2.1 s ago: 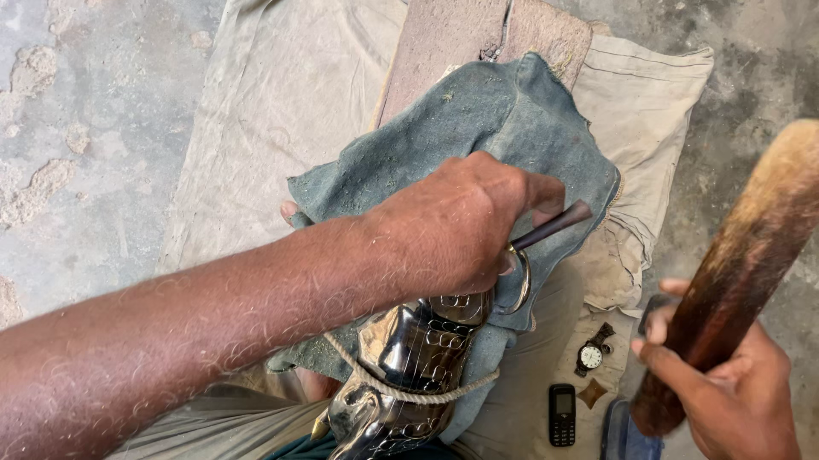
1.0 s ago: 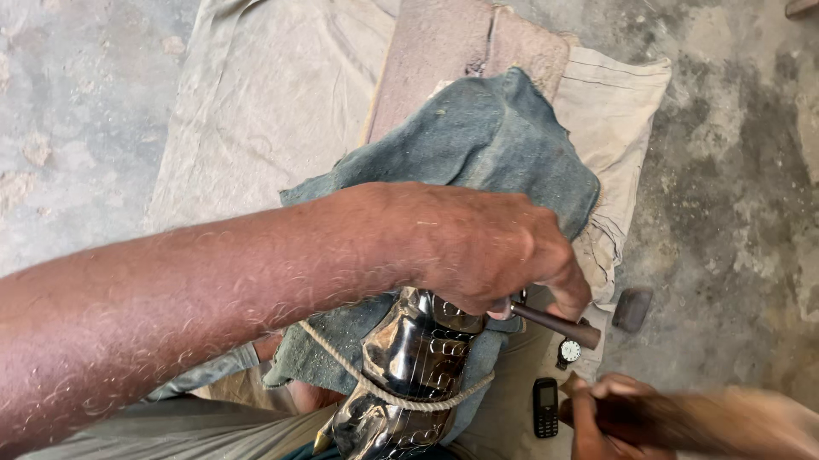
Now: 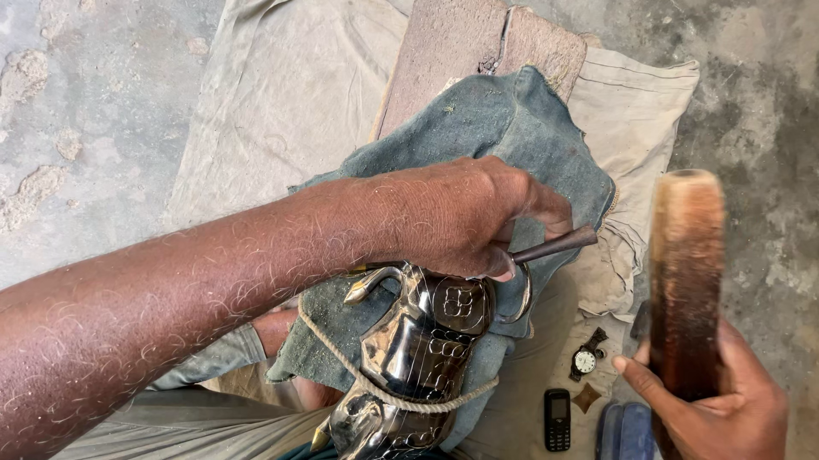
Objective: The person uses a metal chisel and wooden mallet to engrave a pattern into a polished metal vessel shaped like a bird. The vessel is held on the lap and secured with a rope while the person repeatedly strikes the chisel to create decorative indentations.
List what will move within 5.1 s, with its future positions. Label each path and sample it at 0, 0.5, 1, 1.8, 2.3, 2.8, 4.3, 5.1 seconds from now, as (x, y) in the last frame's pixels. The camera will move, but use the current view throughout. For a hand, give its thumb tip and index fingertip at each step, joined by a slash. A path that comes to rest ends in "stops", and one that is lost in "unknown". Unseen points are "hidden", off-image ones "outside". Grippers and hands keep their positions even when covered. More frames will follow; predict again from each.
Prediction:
metal chisel: (548, 248) (518, 222) (493, 212) (517, 227) (546, 273) (545, 302) (478, 201) (434, 214)
wooden mallet stick: (685, 307) (696, 229) (647, 168) (756, 324) (741, 325) (654, 370) (666, 114) (663, 46)
left hand: (506, 281)/(570, 223) (492, 249)/(523, 196) (485, 258)/(491, 191) (488, 264)/(518, 206) (520, 300)/(583, 260) (498, 316)/(558, 308) (471, 257)/(471, 197) (456, 261)/(423, 229)
right hand: (631, 364)/(659, 310) (666, 305)/(696, 277) (667, 234)/(675, 180) (681, 313)/(695, 272) (627, 387)/(651, 376) (591, 417)/(615, 393) (649, 235)/(639, 182) (655, 146)/(630, 100)

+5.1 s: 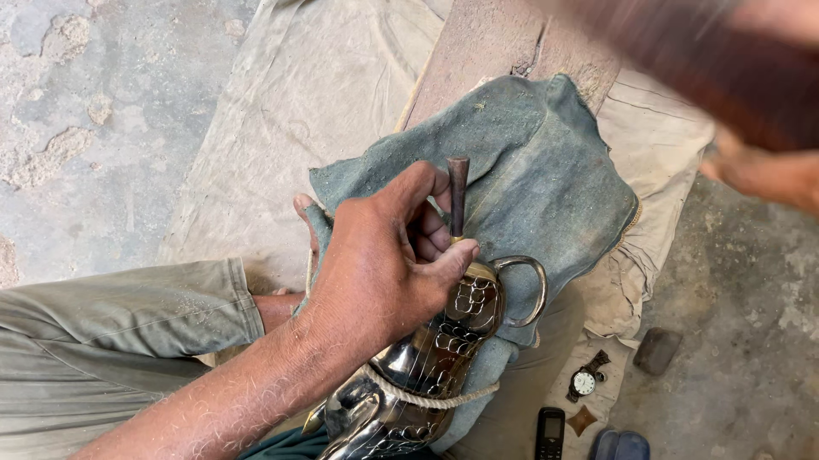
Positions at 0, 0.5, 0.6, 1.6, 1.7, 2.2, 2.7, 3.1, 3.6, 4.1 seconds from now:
metal chisel: (457, 204) (440, 207) (393, 207) hidden hidden (473, 206) (486, 208) (514, 219) (549, 275) (549, 333)
wooden mallet stick: (704, 64) (684, 156) (728, 124) (579, 317) (572, 326) (743, 286) (803, 136) (655, 195) (719, 387) (711, 447)
left hand: (473, 254)/(444, 219) (461, 255)/(438, 228) (423, 268)/(394, 231) (375, 412)/(357, 386) (379, 428)/(358, 402) (479, 257)/(456, 218) (485, 259)/(485, 196) (493, 265)/(517, 196) (501, 293)/(568, 256) (528, 299)/(585, 324)
right hand: (684, 165)/(663, 117) (736, 213)/(723, 150) (726, 241)/(748, 183) (533, 328)/(544, 307) (533, 331)/(545, 316) (642, 339)/(677, 314) (710, 227)/(718, 197) (678, 291)/(677, 238) (630, 375)/(670, 359) (586, 389)/(609, 387)

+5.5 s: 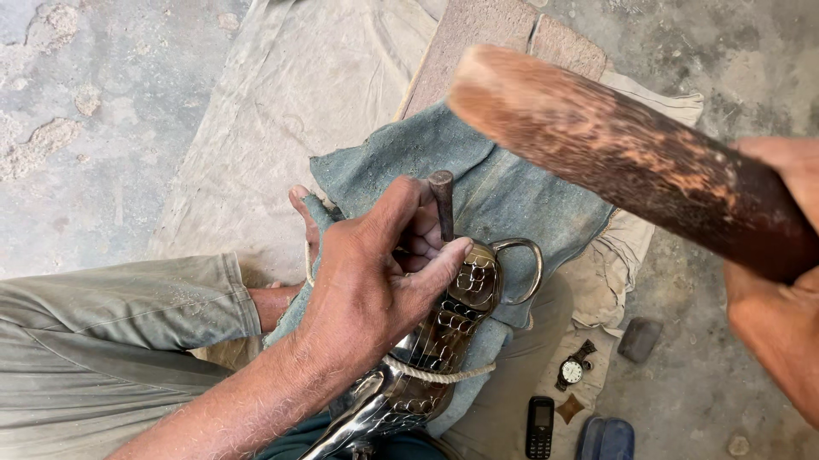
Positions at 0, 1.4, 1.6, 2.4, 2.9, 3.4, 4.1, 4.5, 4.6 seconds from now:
metal chisel: (444, 212) (551, 264) (551, 283) (537, 330) (547, 313) (543, 320) (508, 229) (518, 238) (525, 243)
wooden mallet stick: (640, 164) (673, 374) (657, 403) (673, 441) (648, 413) (615, 418) (719, 323) (672, 254) (727, 247)
left hand: (464, 253)/(425, 229) (522, 245)/(557, 249) (514, 257)/(540, 267) (532, 282)/(565, 312) (526, 281)/(568, 303) (517, 283)/(569, 306) (490, 267)/(496, 222) (498, 267)/(526, 224) (495, 271)/(531, 222)
right hand: (763, 256)/(737, 235) (605, 371)/(627, 342) (571, 397)/(596, 365) (557, 398)/(578, 394) (545, 412)/(572, 405) (537, 428)/(549, 425) (641, 368)/(685, 319) (641, 315)/(688, 288) (640, 332)/(681, 302)

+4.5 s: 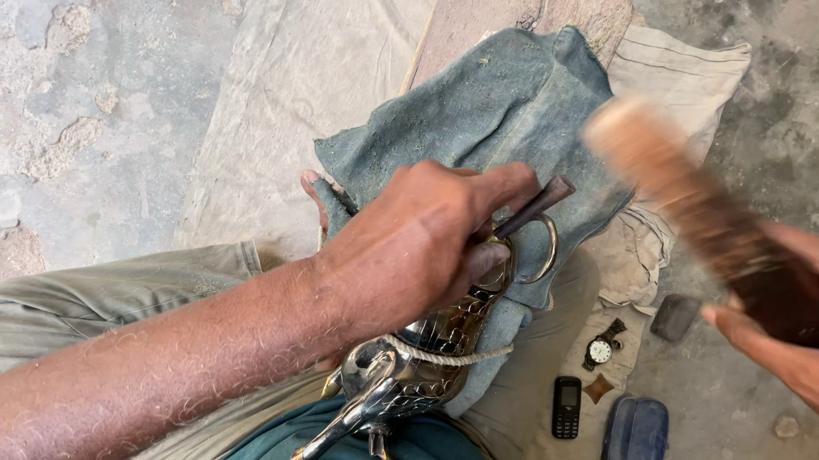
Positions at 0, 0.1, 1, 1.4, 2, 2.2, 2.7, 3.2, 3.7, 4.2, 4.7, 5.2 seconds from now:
metal chisel: (527, 212) (536, 217) (559, 294) (557, 308) (445, 195) (447, 194) (458, 202) (452, 216) (510, 144) (542, 192) (545, 199) (550, 200)
wooden mallet stick: (710, 224) (775, 213) (708, 426) (681, 423) (746, 154) (739, 86) (712, 94) outside (801, 249) (759, 282) (775, 287) (803, 331)
left hand: (506, 244)/(536, 196) (503, 248)/(541, 193) (526, 269)/(589, 281) (556, 252)/(608, 286) (457, 238)/(435, 186) (458, 242)/(440, 185) (463, 251)/(448, 198) (460, 258)/(442, 217) (492, 192)/(505, 138) (511, 221)/(558, 189) (506, 229)/(573, 197) (508, 232)/(570, 199)
right hand: (674, 291)/(728, 261) (673, 309)/(721, 276) (590, 402)/(613, 404) (588, 407)/(624, 400) (729, 286)/(749, 238) (724, 231)/(724, 173) (695, 184)/(674, 166) (709, 180)/(703, 163) (729, 306)/(744, 275) (646, 344)/(684, 304) (671, 338)/(707, 301) (709, 346)/(755, 307)

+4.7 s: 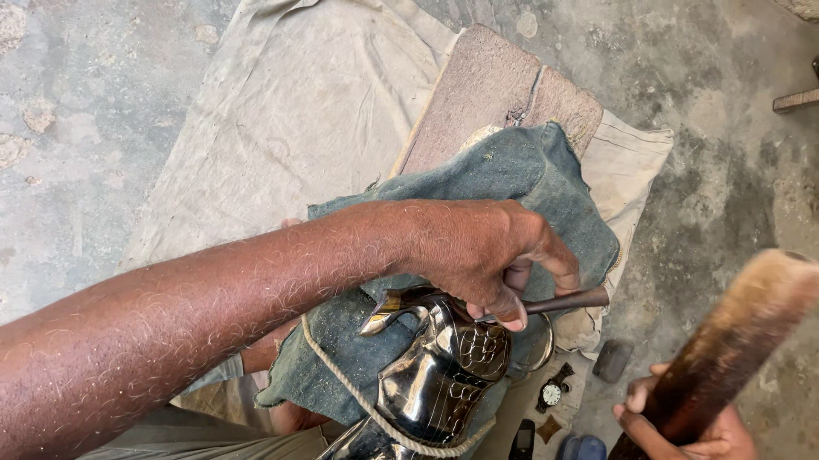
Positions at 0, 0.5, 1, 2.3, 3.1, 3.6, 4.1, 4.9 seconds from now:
metal chisel: (550, 305) (554, 305) (553, 305) (551, 332) (529, 275) (504, 253) (469, 251) (531, 273)
wooden mallet stick: (710, 364) (728, 399) (727, 379) (759, 406) (631, 297) (642, 192) (718, 144) (727, 324)
left hand: (515, 332)/(574, 303) (515, 333)/(569, 304) (514, 332)/(571, 304) (512, 349)/(571, 339) (503, 309)/(537, 247) (493, 301)/(498, 241) (477, 302)/(451, 270) (514, 317)/(541, 256)
right hand: (628, 404)/(657, 372) (656, 408)/(692, 375) (649, 408)/(677, 370) (671, 422)/(693, 403) (643, 367)/(653, 333) (654, 291)/(651, 242) (653, 172)/(660, 151) (660, 349)/(676, 317)

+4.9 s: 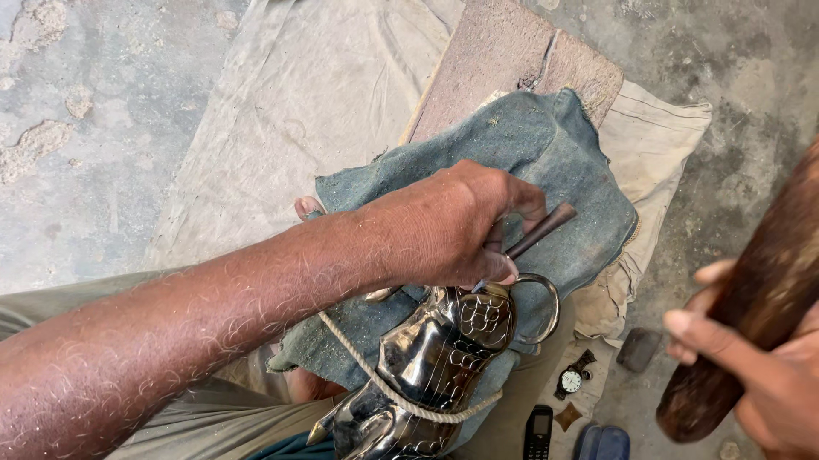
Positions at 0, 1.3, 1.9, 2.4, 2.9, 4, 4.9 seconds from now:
metal chisel: (532, 238) (548, 316) (516, 240) (516, 234) (531, 256) (566, 285) (533, 259)
wooden mallet stick: (755, 300) (726, 392) (777, 267) (783, 204) (769, 359) outside (699, 330)
left hand: (513, 281)/(544, 221) (511, 326)/(573, 314) (503, 276)/(535, 212) (496, 282)/(515, 219) (508, 301)/(543, 228) (517, 302)/(581, 280) (496, 286)/(561, 257)
right hand: (679, 327)/(699, 294) (656, 425)/(684, 406) (680, 345)/(703, 331) (693, 287)/(716, 263) (697, 345)/(725, 317) (636, 424)/(665, 425) (645, 383)/(669, 370)

